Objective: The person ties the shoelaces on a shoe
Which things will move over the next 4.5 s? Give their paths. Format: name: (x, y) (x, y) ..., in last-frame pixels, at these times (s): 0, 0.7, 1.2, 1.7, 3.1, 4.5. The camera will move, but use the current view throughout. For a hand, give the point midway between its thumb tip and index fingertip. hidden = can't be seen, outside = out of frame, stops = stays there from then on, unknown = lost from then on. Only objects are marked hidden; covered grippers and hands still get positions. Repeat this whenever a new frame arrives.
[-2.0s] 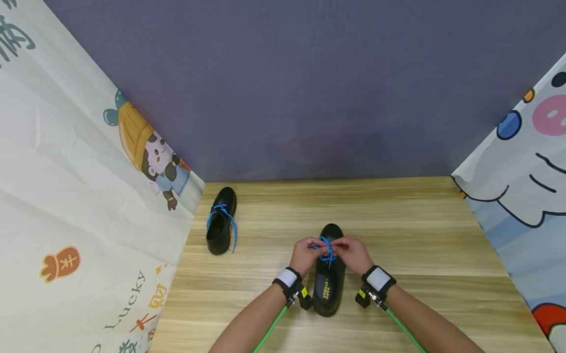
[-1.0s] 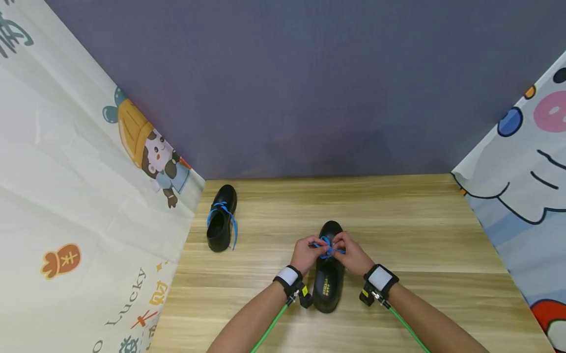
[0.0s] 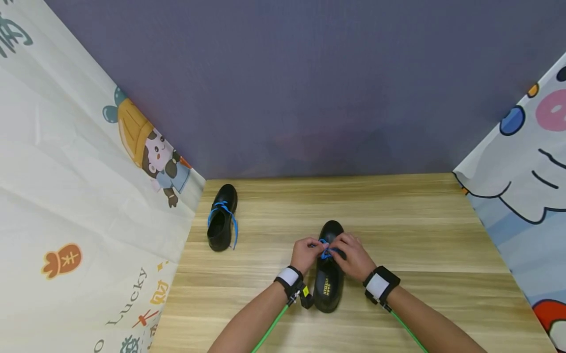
left hand: (328, 247) (326, 247) (320, 247) (316, 245) (326, 252) (319, 247)
right hand: (333, 254) (340, 258) (343, 263) (344, 268) (337, 259) (344, 252)

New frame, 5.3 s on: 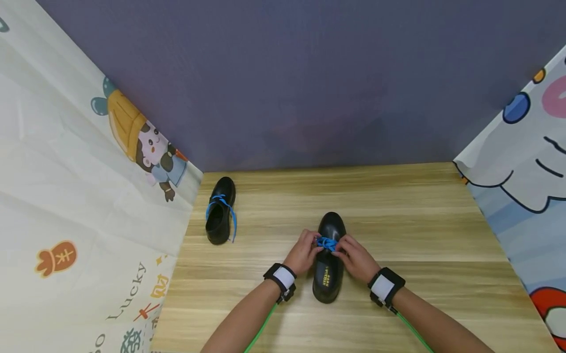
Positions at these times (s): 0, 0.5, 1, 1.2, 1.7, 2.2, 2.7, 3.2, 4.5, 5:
right hand: (338, 255) (341, 254) (341, 253) (341, 254) (333, 239) (327, 245) (330, 246) (334, 245) (340, 252) (342, 253)

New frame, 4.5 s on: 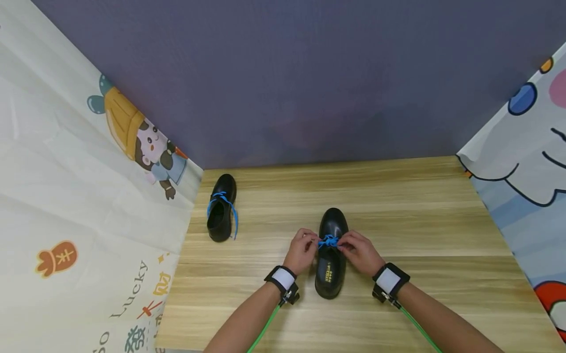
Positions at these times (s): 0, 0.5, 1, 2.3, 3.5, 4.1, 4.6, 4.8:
left hand: (323, 243) (323, 247) (322, 250) (315, 252) (323, 243) (316, 240) stops

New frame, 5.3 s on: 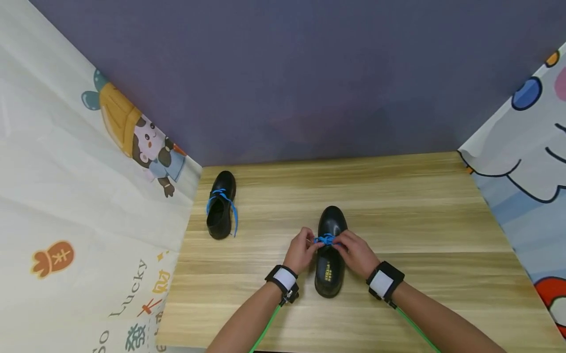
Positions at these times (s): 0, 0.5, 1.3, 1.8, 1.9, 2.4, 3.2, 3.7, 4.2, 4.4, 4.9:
left hand: (321, 241) (322, 246) (317, 249) (314, 249) (313, 249) (314, 252) (323, 250) stops
right hand: (337, 247) (337, 248) (345, 248) (350, 247) (349, 248) (350, 250) (320, 243) (322, 249) (321, 241) (320, 236) (320, 226)

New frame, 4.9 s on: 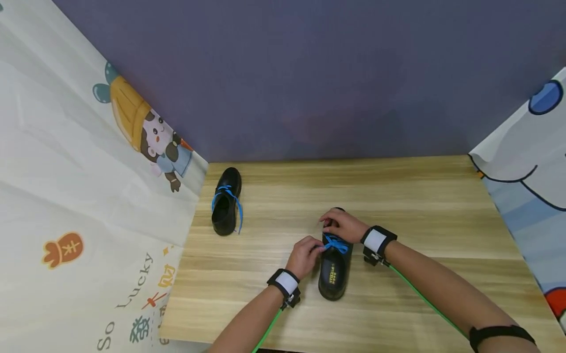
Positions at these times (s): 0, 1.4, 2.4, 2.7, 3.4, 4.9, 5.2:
blue shoelace: (334, 243) (341, 228) stops
left hand: (327, 249) (336, 234) (335, 231) (336, 230) (337, 226) (329, 224) (326, 222)
right hand: (326, 227) (352, 227) (356, 238) (357, 238) (359, 232) (366, 230) (358, 228)

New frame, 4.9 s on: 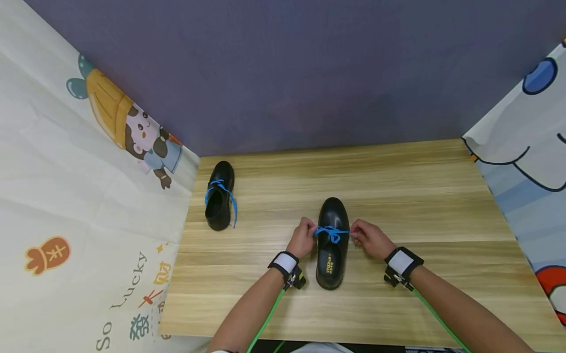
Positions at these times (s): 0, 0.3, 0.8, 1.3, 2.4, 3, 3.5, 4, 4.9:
left hand: (318, 227) (315, 226) (325, 239) (325, 236) (318, 239) (322, 240) (321, 232) (321, 234) (312, 230)
right hand: (356, 235) (347, 233) (342, 238) (344, 237) (347, 241) (345, 241) (350, 236) (349, 240) (354, 238)

